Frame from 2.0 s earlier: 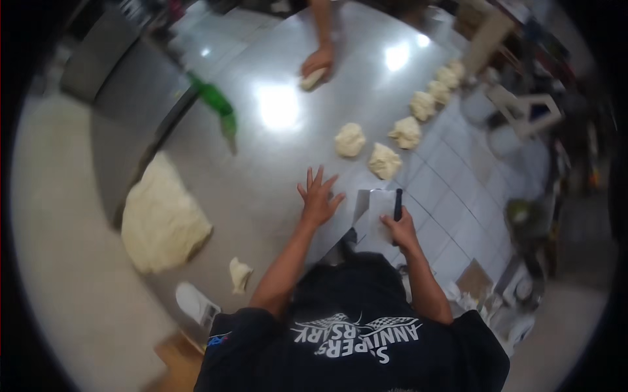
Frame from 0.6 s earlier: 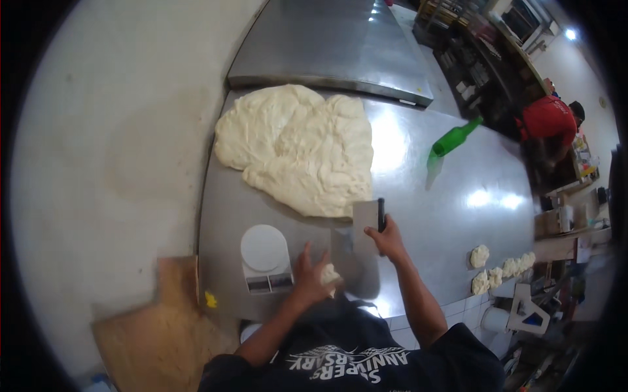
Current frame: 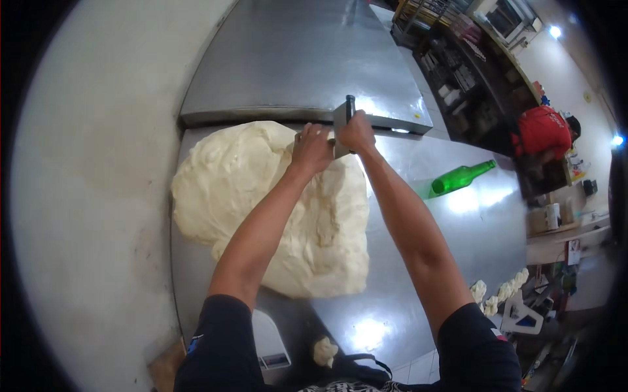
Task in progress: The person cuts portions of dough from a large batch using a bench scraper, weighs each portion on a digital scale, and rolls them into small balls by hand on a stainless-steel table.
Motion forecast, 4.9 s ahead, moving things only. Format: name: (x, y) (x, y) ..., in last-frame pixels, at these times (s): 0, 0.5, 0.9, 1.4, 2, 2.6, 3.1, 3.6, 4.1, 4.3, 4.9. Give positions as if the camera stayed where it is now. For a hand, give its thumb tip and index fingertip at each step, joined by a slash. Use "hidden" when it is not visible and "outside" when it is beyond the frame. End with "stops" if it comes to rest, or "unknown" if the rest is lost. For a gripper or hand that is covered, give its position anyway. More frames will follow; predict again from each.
metal bench scraper with black handle: (343, 123) (337, 123) (370, 139) (354, 150) (347, 147) (351, 179) (371, 181) (358, 216) (370, 198) (387, 212) (360, 228)
long strip of dough: hidden hidden hidden hidden hidden (364, 187) (366, 197) (368, 197) (368, 206) (366, 206) (369, 199)
left hand: (334, 148)/(328, 130) (326, 154)/(322, 139) (315, 165)/(311, 149) (340, 173)/(337, 151) (321, 190)/(319, 167) (339, 208)/(338, 183) (319, 217)/(315, 192) (340, 237)/(335, 209) (323, 244)/(320, 219) (321, 244)/(316, 220) (318, 245)/(313, 220)
right hand: (338, 125)/(356, 119) (331, 131)/(346, 123) (367, 140)/(382, 136) (346, 157)/(365, 150) (343, 155)/(360, 145) (339, 185)/(360, 180) (368, 182)/(386, 173) (358, 222)/(372, 212) (371, 200)/(386, 190) (386, 215)/(400, 205) (364, 226)/(374, 217)

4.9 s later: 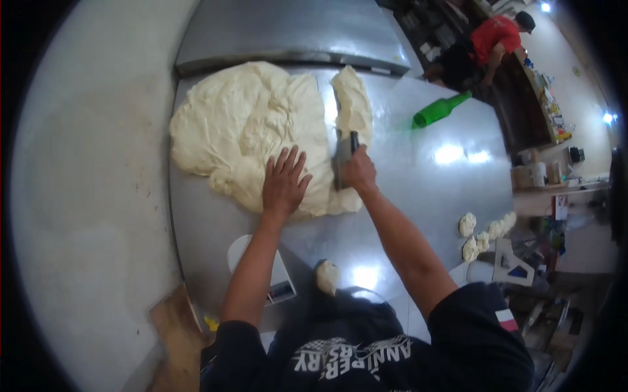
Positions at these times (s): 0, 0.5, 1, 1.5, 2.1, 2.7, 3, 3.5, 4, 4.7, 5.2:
metal bench scraper with black handle: (346, 160) (345, 202) (370, 176) (382, 92) (329, 87) (416, 192) (448, 217) (374, 96) (343, 108) (377, 267) (342, 284)
long strip of dough: (352, 132) (357, 138) (356, 134) (354, 130) (350, 141) (402, 240) (403, 263) stops
small lump of dough: (328, 276) (328, 276) (328, 276) (328, 276) (328, 276) (328, 276) (328, 276) (328, 276) (326, 277) (333, 298) (327, 297)
left hand: (310, 172)/(303, 149) (310, 175)/(303, 153) (308, 182)/(298, 161) (377, 198)/(357, 170) (375, 196)/(350, 166) (376, 279)/(375, 249) (339, 312)/(343, 292) (339, 284)/(313, 269) (333, 286)/(317, 270) (335, 310)/(327, 283) (326, 306)/(327, 286)
right hand: (350, 157)/(358, 149) (344, 212)/(355, 200) (372, 176)/(379, 165) (386, 90)/(388, 84) (339, 98)/(331, 89) (422, 215)/(409, 207) (450, 218)/(454, 213) (377, 95)/(381, 89) (345, 113)/(338, 100) (375, 270)/(375, 254) (343, 292)/(352, 282)

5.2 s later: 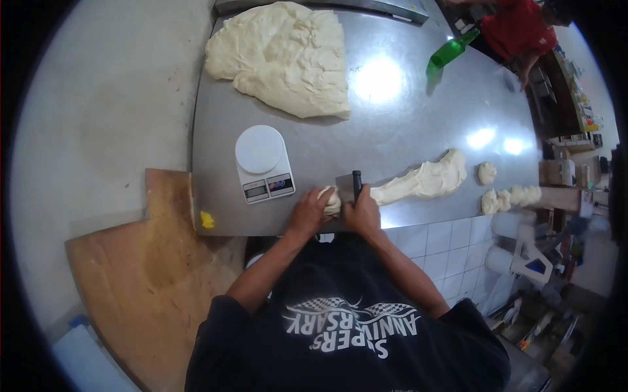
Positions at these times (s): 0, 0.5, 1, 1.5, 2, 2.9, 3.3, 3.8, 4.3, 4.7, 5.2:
metal bench scraper with black handle: (349, 192) (347, 193) (354, 188) (351, 201) (337, 203) (333, 200) (334, 198) (343, 200) (340, 188) (278, 151) (280, 147)
small lump of dough: (331, 201) (301, 183) (256, 149) stops
left hand: (329, 216)/(333, 189) (306, 192)/(298, 162) (295, 183)/(294, 160) (337, 211)/(333, 203) (327, 214)/(324, 207) (305, 201)/(304, 189) (272, 166)/(273, 150) (321, 207)/(323, 197) (262, 149)/(248, 144) (257, 149)/(253, 142) (281, 193)/(279, 187)
right hand: (350, 201)/(361, 192) (343, 195)/(356, 185) (353, 188)/(355, 182) (355, 208)/(363, 194) (339, 211)/(348, 198) (329, 199)/(338, 189) (329, 199)/(335, 188) (340, 198)/(346, 187) (326, 191)/(337, 179) (280, 156)/(294, 143) (277, 146)/(288, 132)

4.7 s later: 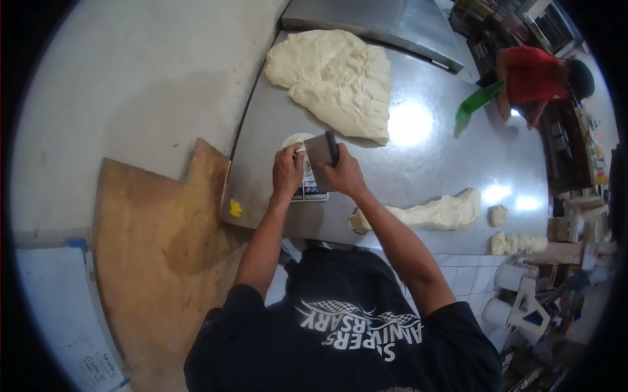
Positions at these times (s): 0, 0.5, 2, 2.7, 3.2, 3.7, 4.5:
metal bench scraper with black handle: (322, 159) (322, 157) (354, 216) (375, 220) (364, 225) (353, 220) (393, 225)
small lump of dough: (298, 152) (301, 153) (301, 153) (301, 153) (301, 153) (301, 153) (271, 134)
left hand: (301, 154)/(299, 147) (318, 195)/(317, 189) (305, 162)/(300, 148) (349, 216)/(352, 211) (348, 221)/(347, 219) (309, 172)/(314, 161) (266, 120)/(266, 121)
right hand: (323, 164)/(337, 155) (320, 155)/(332, 145) (351, 216)/(362, 208) (372, 217)/(379, 211) (363, 226)/(374, 218) (353, 224)/(367, 217) (390, 222)/(398, 221)

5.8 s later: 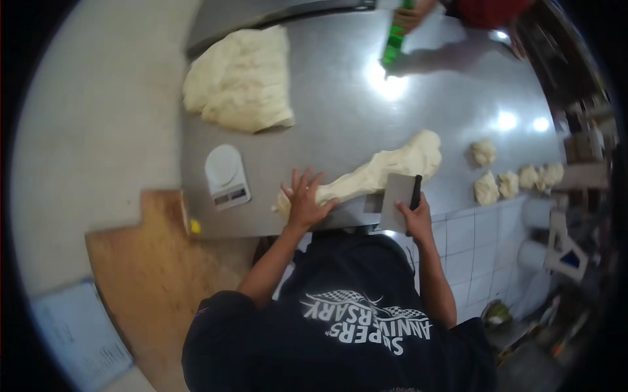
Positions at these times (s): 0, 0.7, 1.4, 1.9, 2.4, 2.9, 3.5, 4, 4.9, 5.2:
metal bench scraper with black handle: (400, 202) (314, 190) (313, 197) (333, 196) (324, 203) (307, 201) (334, 198) (316, 197) (332, 199) (328, 202)
small lump of dough: (284, 204) (294, 202) (217, 171) (221, 165) stops
left hand: (336, 203)/(323, 175) (307, 217)/(299, 195) (226, 173)/(214, 159) (322, 207)/(314, 200) (313, 211)/(309, 208) (217, 166)/(208, 159) (313, 201)/(312, 200) (297, 200)/(296, 199) (312, 196)/(314, 190) (306, 198)/(306, 193)
right hand: (397, 202)/(403, 195) (316, 197)/(324, 183) (307, 196)/(315, 188) (327, 197)/(332, 185) (327, 208)/(331, 191) (306, 207)/(316, 193) (329, 200)/(338, 190) (312, 201)/(324, 187) (325, 198)/(335, 189) (322, 204)/(334, 196)

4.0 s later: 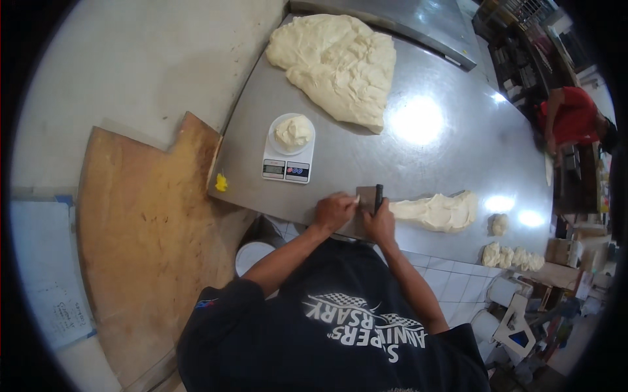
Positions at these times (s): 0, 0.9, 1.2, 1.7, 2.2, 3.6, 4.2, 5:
metal bench scraper with black handle: (369, 207) (389, 216) (382, 217) (366, 207) (385, 212) (405, 220) (455, 254) (458, 252)
small lump of dough: (292, 131) (292, 131) (292, 131) (292, 131) (292, 131) (270, 116) (487, 159) (515, 225)
left hand: (357, 203)/(354, 201) (371, 205)/(373, 200) (366, 205)/(365, 200) (351, 196)/(349, 190) (359, 201)/(362, 191) (282, 109)/(266, 101) (503, 171)/(501, 149) (434, 228)/(442, 208)
right hand: (364, 209)/(380, 202) (385, 213)/(393, 208) (378, 216)/(388, 214) (361, 206)/(375, 202) (380, 209)/(389, 204) (404, 221)/(413, 225) (455, 255)/(457, 260) (458, 254)/(461, 253)

